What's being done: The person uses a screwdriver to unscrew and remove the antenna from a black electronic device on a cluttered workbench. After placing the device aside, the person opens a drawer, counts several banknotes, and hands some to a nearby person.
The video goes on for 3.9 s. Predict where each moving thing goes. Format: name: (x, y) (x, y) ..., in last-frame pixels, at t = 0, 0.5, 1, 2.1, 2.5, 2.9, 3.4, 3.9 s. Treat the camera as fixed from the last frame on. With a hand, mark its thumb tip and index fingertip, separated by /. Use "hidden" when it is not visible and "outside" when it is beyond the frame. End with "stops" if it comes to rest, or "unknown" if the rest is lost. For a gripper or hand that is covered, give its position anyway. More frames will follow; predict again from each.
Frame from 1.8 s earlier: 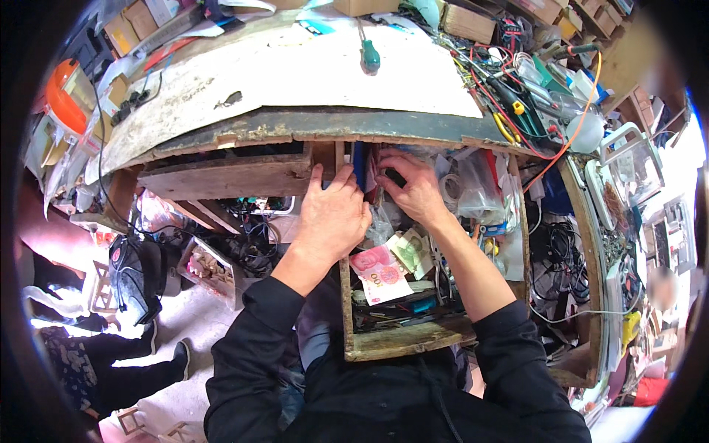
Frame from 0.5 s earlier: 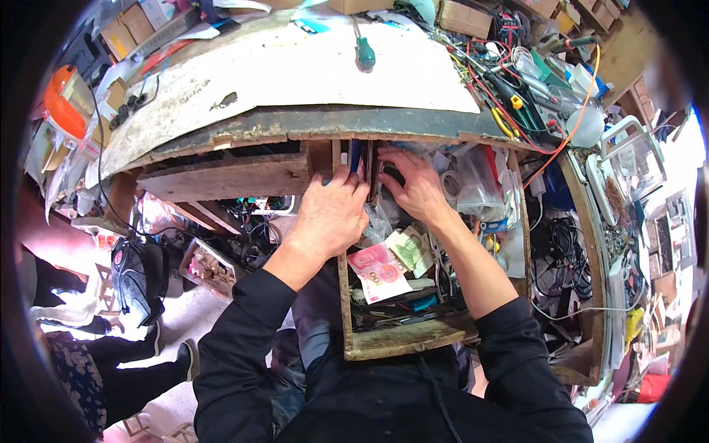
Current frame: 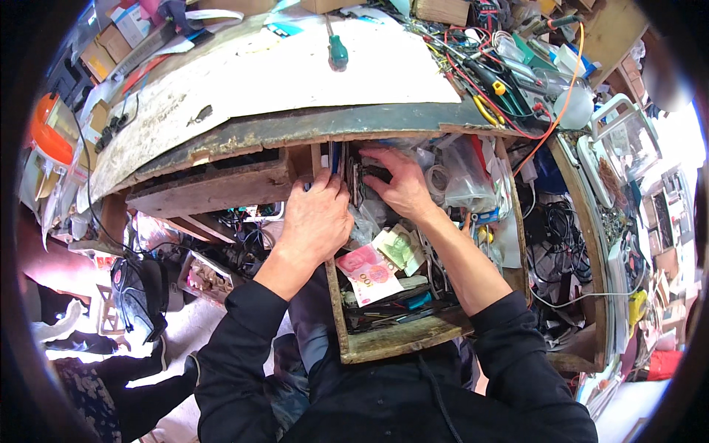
pink 100-yuan banknote: (369, 275) (369, 275) (369, 275) (362, 274) (408, 234) (392, 183) (403, 220) (388, 236)
left hand: (345, 211)/(342, 190) (345, 211)/(340, 194) (343, 213)/(341, 192) (346, 212)/(352, 184) (346, 213)/(351, 183) (351, 207)/(350, 184) (374, 206)/(358, 189) (370, 218)/(370, 209)
right hand: (369, 177)/(367, 151) (364, 192)/(356, 162) (373, 190)/(354, 175) (375, 280)/(380, 254) (414, 233)/(426, 228) (401, 183)/(415, 169) (403, 207)/(422, 176) (409, 204)/(404, 166)

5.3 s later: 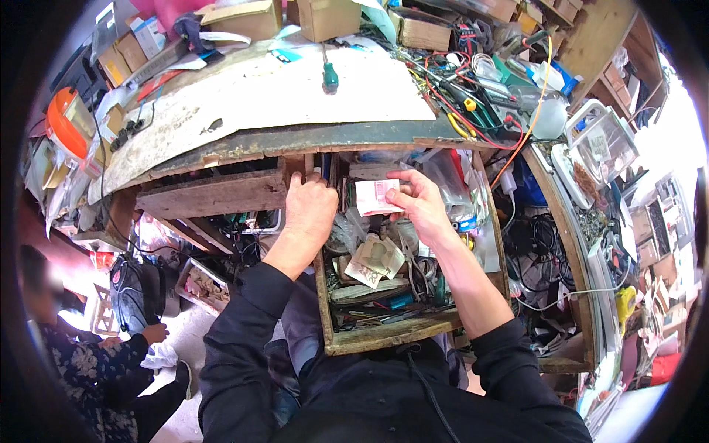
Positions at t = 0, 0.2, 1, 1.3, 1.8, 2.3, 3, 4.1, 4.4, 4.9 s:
left hand: (328, 202)/(325, 201) (329, 206)/(331, 199) (330, 214)/(328, 208) (335, 209)/(339, 192) (335, 209)/(332, 198) (336, 211)/(331, 205) (334, 213)/(326, 210) (325, 204)/(338, 180) (326, 199)/(331, 180) (327, 199)/(330, 181)
right hand: (388, 192)/(387, 177) (383, 185)/(383, 172) (329, 168)/(339, 174) (339, 171)/(338, 161) (348, 175)/(345, 157) (347, 175)/(347, 158) (347, 176)/(342, 160) (348, 183)/(350, 180) (348, 189)/(352, 185) (354, 205)/(358, 184)

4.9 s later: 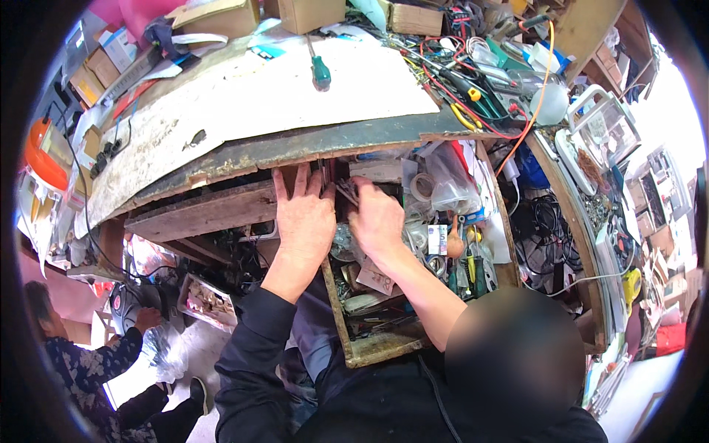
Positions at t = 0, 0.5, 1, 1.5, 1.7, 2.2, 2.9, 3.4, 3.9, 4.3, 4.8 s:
bundle of blue and purple banknotes: (348, 193) (350, 190) (425, 217) (435, 228) (434, 224) (440, 221) stops
stack of banknotes with brown 20-yuan notes: hidden hidden hidden (439, 222) (440, 225) (460, 196) (415, 229) (394, 247) (400, 255) (368, 246) (341, 249)
left hand: (328, 204)/(329, 184) (327, 204)/(330, 184) (325, 203)/(330, 185) (321, 204)/(328, 185) (337, 212)/(346, 191) (380, 234)/(386, 216) (401, 232)/(410, 228) (386, 246)/(386, 229) (379, 260)/(390, 239) (351, 235)/(368, 230) (323, 232)/(331, 221)
right hand: (356, 207)/(359, 185) (363, 211)/(368, 203) (430, 218)/(433, 204) (446, 230)/(449, 209) (451, 226)/(453, 214) (478, 207)/(477, 206) (426, 227)/(426, 218) (441, 227)/(416, 234) (414, 236)/(417, 250) (383, 273)/(396, 280) (437, 244)/(445, 230)

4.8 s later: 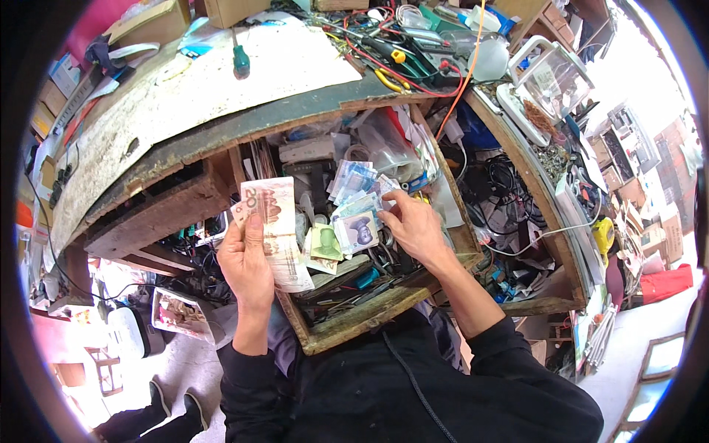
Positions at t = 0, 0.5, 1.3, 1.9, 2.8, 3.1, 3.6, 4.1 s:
stack of banknotes with brown 20-yuan notes: (276, 233) (279, 239) (305, 238) (305, 236) (254, 242) (258, 244) (249, 254) (254, 251)
purple 5-yuan banknote: (358, 233) (358, 233) (368, 258) (332, 267) (268, 265) (274, 267) (266, 275) (271, 272)
purple 5-yuan banknote: hidden hidden hidden hidden (355, 238) (355, 238) (390, 249) hidden
left hand: (255, 218)/(263, 206) (260, 224)/(267, 211) (291, 234)/(294, 221) (302, 244)/(309, 235) (243, 242)/(248, 231) (249, 243)/(253, 233) (240, 251)/(244, 240) (247, 250)/(249, 239)
right hand: (382, 216)/(389, 200) (387, 210)/(389, 207) (368, 228)/(365, 210) (332, 252)/(330, 229) (416, 209)/(413, 188) (401, 210)/(400, 183) (406, 236)/(391, 221) (422, 214)/(424, 210)

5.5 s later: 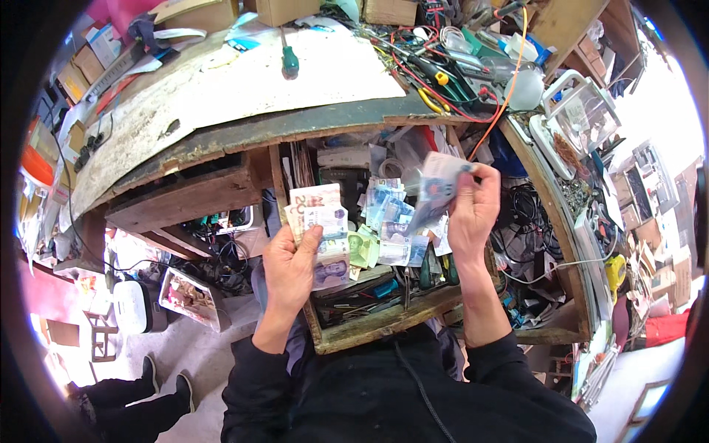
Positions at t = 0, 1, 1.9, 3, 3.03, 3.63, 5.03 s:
stack of banknotes with brown 20-yuan notes: (319, 230) (314, 250) (282, 237) (290, 237) (290, 238) (319, 238) (309, 244)
blue 10-yuan banknote: (438, 190) (327, 267) (295, 252) (299, 251) (299, 252) (328, 251) (319, 258)
blue 10-yuan banknote: hidden hidden (432, 235) (423, 189) (424, 188) (389, 214) (382, 260)
left hand: (316, 230)/(320, 222) (313, 256)/(320, 229) (281, 242)/(293, 214) (289, 237)/(302, 211) (290, 239)/(303, 213) (316, 237)/(327, 217) (312, 246)/(316, 220)
right hand: (457, 176)/(456, 174) (398, 211)/(403, 203) (437, 247)/(443, 205) (433, 185)/(434, 172) (433, 184)/(437, 174) (401, 240)/(408, 231) (433, 214)/(430, 195)

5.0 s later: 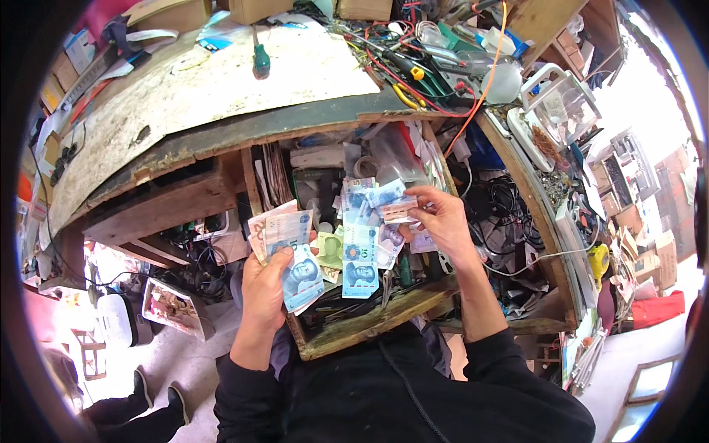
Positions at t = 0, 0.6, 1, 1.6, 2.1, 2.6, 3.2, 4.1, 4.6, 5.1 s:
stack of banknotes with brown 20-yuan notes: (286, 249) (290, 246) (319, 234) (338, 254) (335, 260) (319, 241) (320, 246) stops
blue 10-yuan banknote: (297, 264) (301, 263) (328, 256) (350, 281) (343, 271) (334, 261) (330, 259) (331, 255) (333, 255) (326, 252)
folded brown 20-yuan banknote: (399, 209) (407, 223) (358, 229) (371, 209) hidden hidden hidden hidden hidden hidden
left hand: (289, 252)/(292, 224) (294, 247)/(300, 224) (339, 233)/(325, 205) (351, 249)/(346, 219) (328, 244)/(337, 237) (320, 235)/(318, 216) (284, 231)/(307, 228) (279, 232)/(297, 231) (300, 237)/(304, 228) (302, 238)/(302, 228)
right hand: (411, 211)/(406, 192) (422, 217)/(429, 215) (375, 232)/(373, 221) (388, 187)/(395, 183) (338, 223)/(348, 210) (331, 236)/(328, 207) (325, 237)/(319, 213) (328, 239)/(320, 219) (328, 236)/(322, 219) (325, 243)/(323, 225)

